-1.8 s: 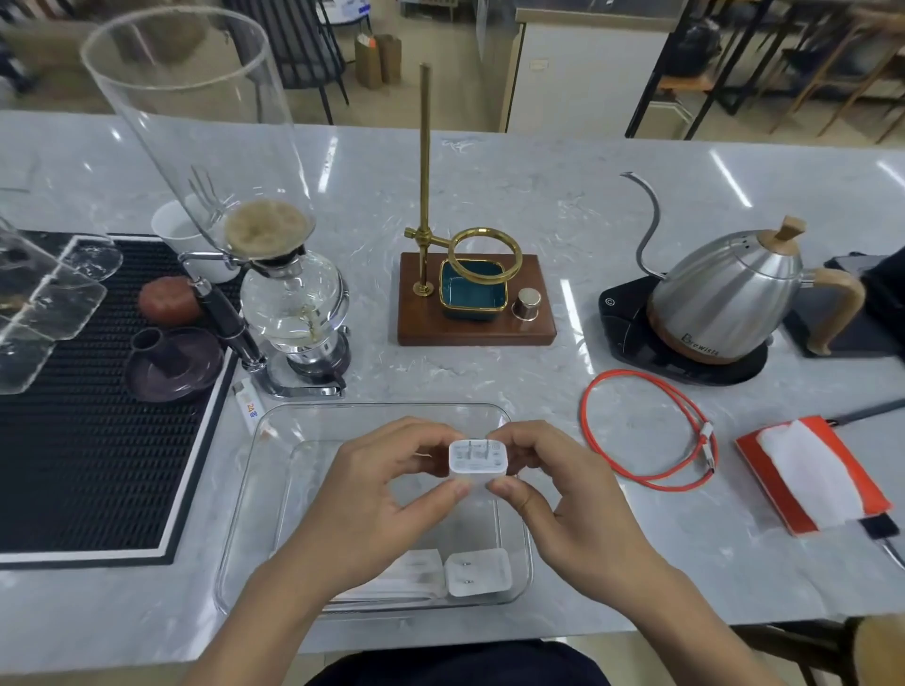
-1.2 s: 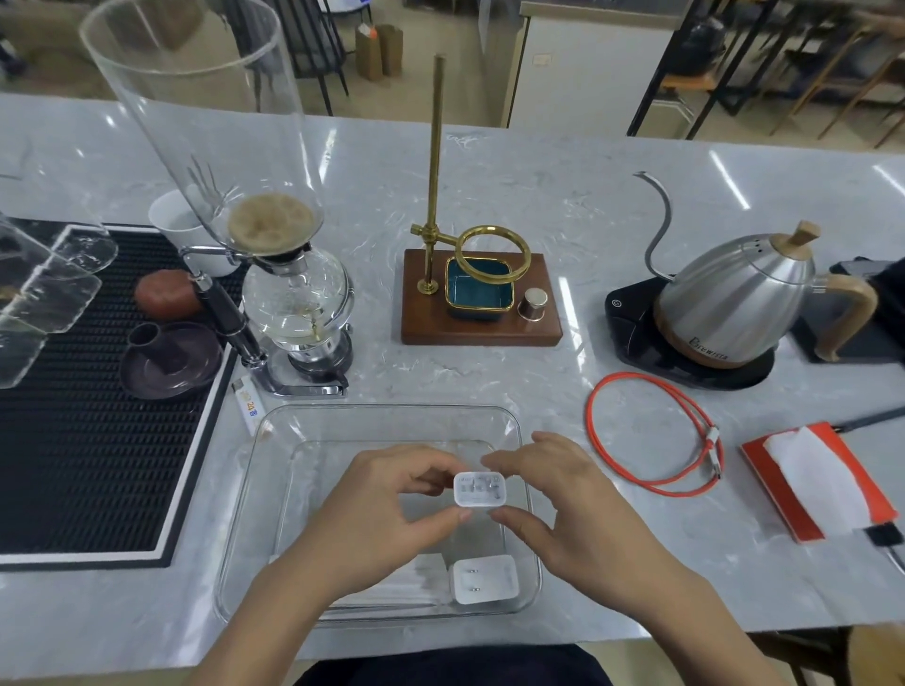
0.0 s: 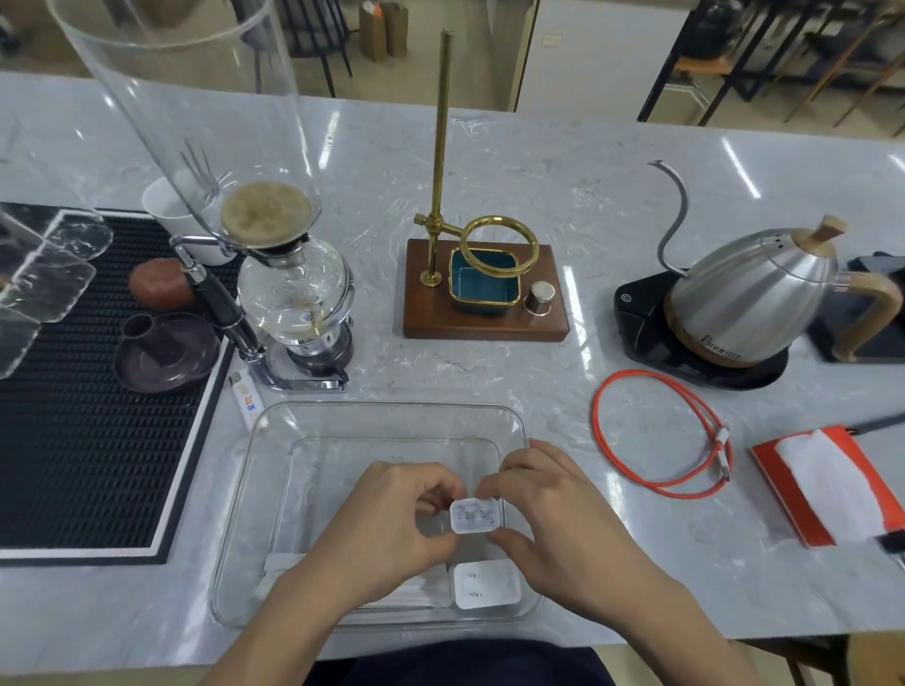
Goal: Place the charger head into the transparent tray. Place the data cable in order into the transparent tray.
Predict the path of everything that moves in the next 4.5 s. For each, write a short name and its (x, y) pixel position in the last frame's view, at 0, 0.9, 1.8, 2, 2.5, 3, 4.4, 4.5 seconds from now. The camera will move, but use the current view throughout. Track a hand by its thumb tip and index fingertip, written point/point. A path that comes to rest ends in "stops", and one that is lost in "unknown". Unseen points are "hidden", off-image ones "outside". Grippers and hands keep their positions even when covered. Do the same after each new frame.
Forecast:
white charger head: (477, 515) (480, 539) (475, 544) (475, 544) (475, 547) (486, 544) stops
left hand: (471, 531)/(475, 510) (462, 538)/(474, 537) (466, 536)/(476, 544) (466, 534)/(476, 543) (472, 536)/(470, 533) (490, 516)/(498, 501) (677, 481)/(671, 470) (682, 479)/(671, 471)
right hand: (490, 539)/(477, 516) (486, 529)/(461, 525) (476, 530)/(471, 529) (479, 529)/(472, 537) (484, 525)/(470, 533) (514, 532)/(514, 530) (692, 485)/(673, 479) (689, 481)/(672, 478)

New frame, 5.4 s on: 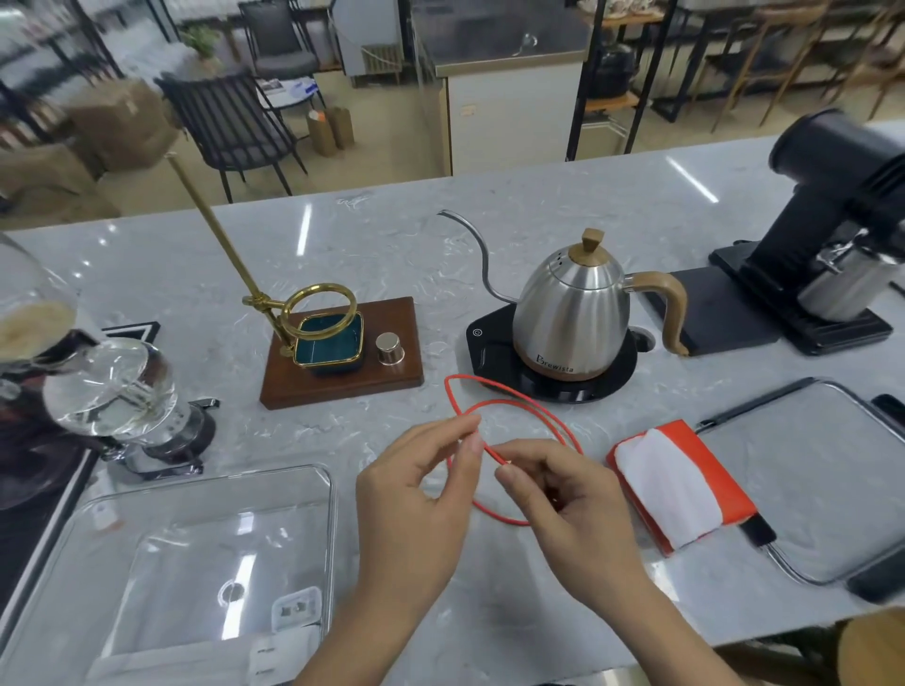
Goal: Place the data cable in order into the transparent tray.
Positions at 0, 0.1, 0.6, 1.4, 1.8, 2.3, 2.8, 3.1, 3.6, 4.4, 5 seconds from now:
red data cable: (512, 446) (512, 441) (501, 435) (501, 445) (490, 447) (471, 449) (466, 440) (469, 442) (488, 451) (503, 492) (498, 499)
left hand: (472, 440)/(482, 418) (468, 434)/(472, 412) (426, 438)/(426, 400) (380, 425)/(423, 471) (339, 428)/(379, 484) (298, 421)/(346, 470) (304, 416)/(354, 456) (336, 412)/(382, 419) (413, 377)/(436, 319) (480, 436)/(486, 434) (476, 478)/(449, 506)
right hand: (503, 468)/(491, 455) (499, 470)/(484, 448) (491, 517)/(474, 506) (427, 542)/(457, 535) (433, 560)/(442, 541) (582, 408)/(588, 379) (573, 415)/(561, 428) (559, 430)/(545, 436) (532, 474)/(527, 466) (521, 505)/(501, 494) (515, 506)/(528, 500)

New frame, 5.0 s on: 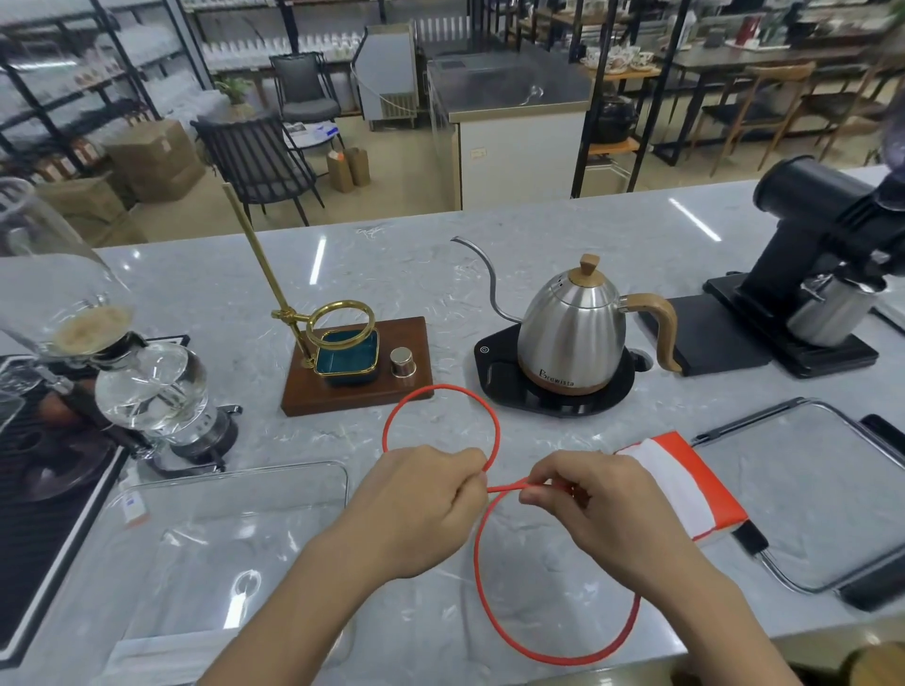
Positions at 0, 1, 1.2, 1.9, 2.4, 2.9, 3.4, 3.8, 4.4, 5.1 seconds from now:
red data cable: (502, 492) (424, 425) (425, 420) (445, 407) (439, 413) (441, 429) (453, 455) (467, 452) (467, 475) (474, 471)
left hand: (482, 469)/(457, 494) (334, 368)/(310, 441) (334, 368)/(311, 439) (364, 363)/(351, 423) (361, 374)/(357, 413) (388, 368)/(407, 400) (444, 382)/(487, 385) (482, 402)/(526, 398) (511, 462)/(538, 482) (472, 456)/(450, 512)
right hand: (517, 496)/(529, 492) (576, 436)/(585, 427) (592, 421)/(601, 430) (603, 425)/(578, 442) (566, 458)/(567, 464) (526, 502)/(526, 500) (514, 515)/(499, 510) (516, 524)/(501, 517) (504, 545)/(540, 502) (557, 479)/(573, 479)

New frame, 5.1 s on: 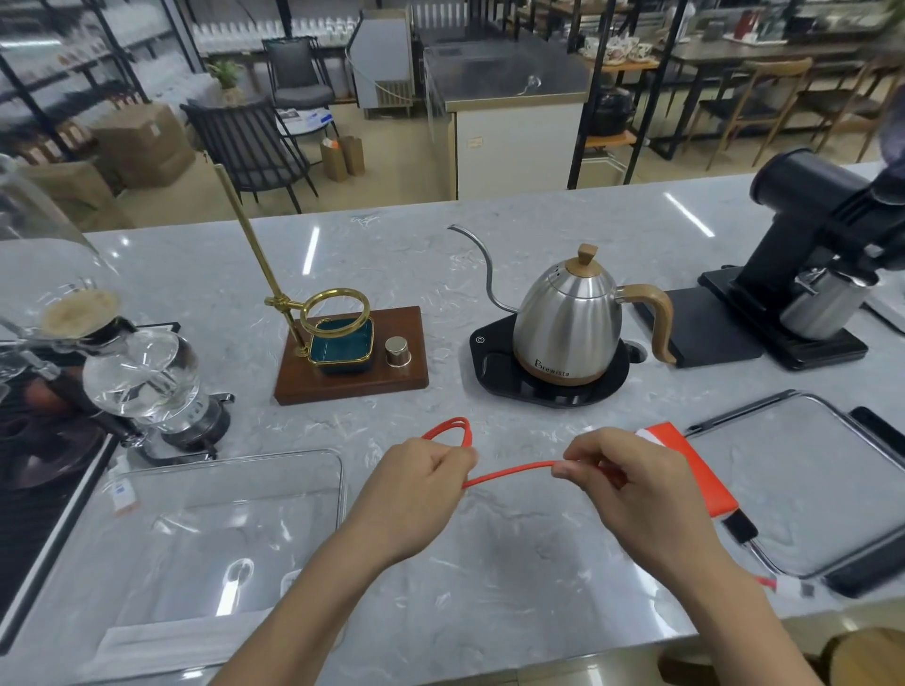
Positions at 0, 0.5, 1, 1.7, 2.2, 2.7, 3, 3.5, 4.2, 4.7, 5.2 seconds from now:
red data cable: (470, 460) (456, 442) (441, 432) (426, 425) (431, 451) (455, 448) (476, 463) (498, 483) (512, 495) (513, 492) (502, 508)
left hand: (468, 445)/(445, 500) (429, 410)/(412, 470) (387, 388)/(363, 449) (370, 375)/(369, 436) (414, 371)/(424, 418) (473, 402)/(482, 419) (493, 419)/(517, 446) (516, 445)/(535, 502) (516, 453)/(531, 505) (504, 436)/(519, 473) (495, 430)/(523, 461)
right hand: (553, 468)/(568, 467) (585, 443)/(596, 442) (601, 431)/(607, 425) (571, 462)/(569, 454) (504, 511)/(499, 509) (507, 493)/(511, 492) (496, 480)/(514, 475) (517, 460)/(540, 468) (549, 425)/(568, 434) (561, 428)/(530, 412) (539, 437)/(503, 424)

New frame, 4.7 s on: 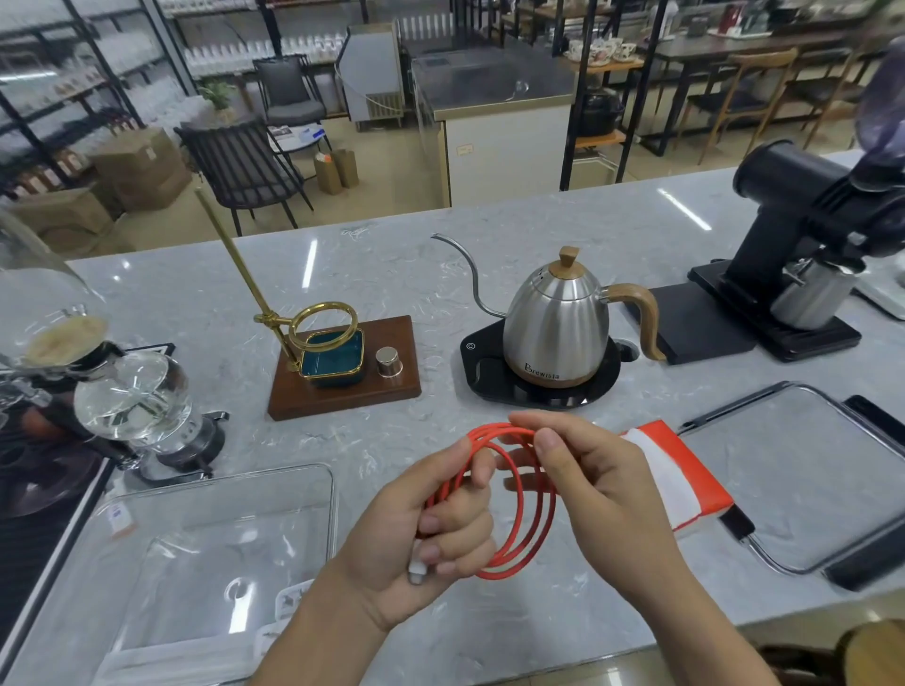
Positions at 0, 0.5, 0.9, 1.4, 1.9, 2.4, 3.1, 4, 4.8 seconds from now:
red data cable: (493, 499) (484, 517) (484, 517) (482, 493) (469, 490) (463, 478) (247, 499) (187, 559) (170, 579)
left hand: (481, 444)/(497, 480) (471, 439)/(501, 467) (440, 421)/(461, 480) (429, 436)/(474, 462) (415, 433)/(449, 481) (413, 467)/(448, 449) (197, 502)/(214, 473) (148, 532)/(167, 524) (147, 517)/(184, 503)
right hand: (541, 433)/(511, 418) (521, 443)/(485, 431) (512, 441)/(487, 449) (529, 417)/(515, 417) (515, 420)/(483, 427) (512, 402)/(486, 405) (289, 450)/(261, 448) (228, 518)/(234, 548) (215, 561)/(239, 572)

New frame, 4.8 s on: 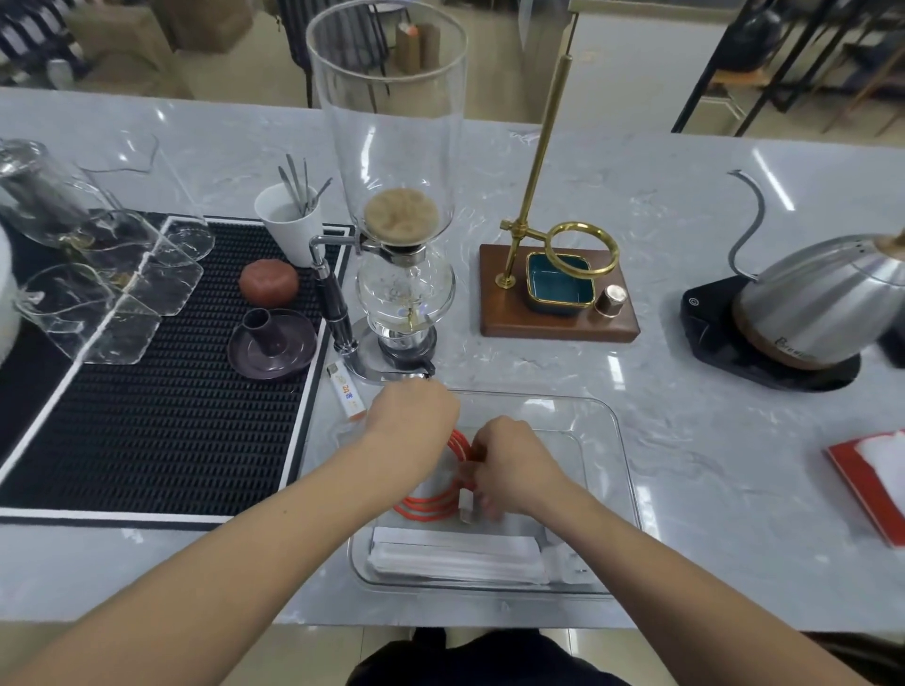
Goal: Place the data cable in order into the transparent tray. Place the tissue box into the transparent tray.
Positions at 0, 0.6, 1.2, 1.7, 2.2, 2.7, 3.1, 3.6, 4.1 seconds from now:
left hand: (407, 412)/(428, 404) (405, 414)/(425, 408) (403, 420)/(422, 415) (399, 428)/(423, 419) (397, 428)/(420, 422) (436, 452)/(429, 431) (478, 464)/(467, 418) (552, 456)/(545, 382) (724, 462)/(705, 386)
right hand: (466, 467)/(484, 481) (461, 457)/(463, 452) (462, 468)/(457, 455) (448, 466)/(470, 481) (466, 467)/(472, 472) (462, 469)/(475, 441) (487, 463)/(499, 417) (589, 473)/(609, 403) (761, 500)/(789, 433)

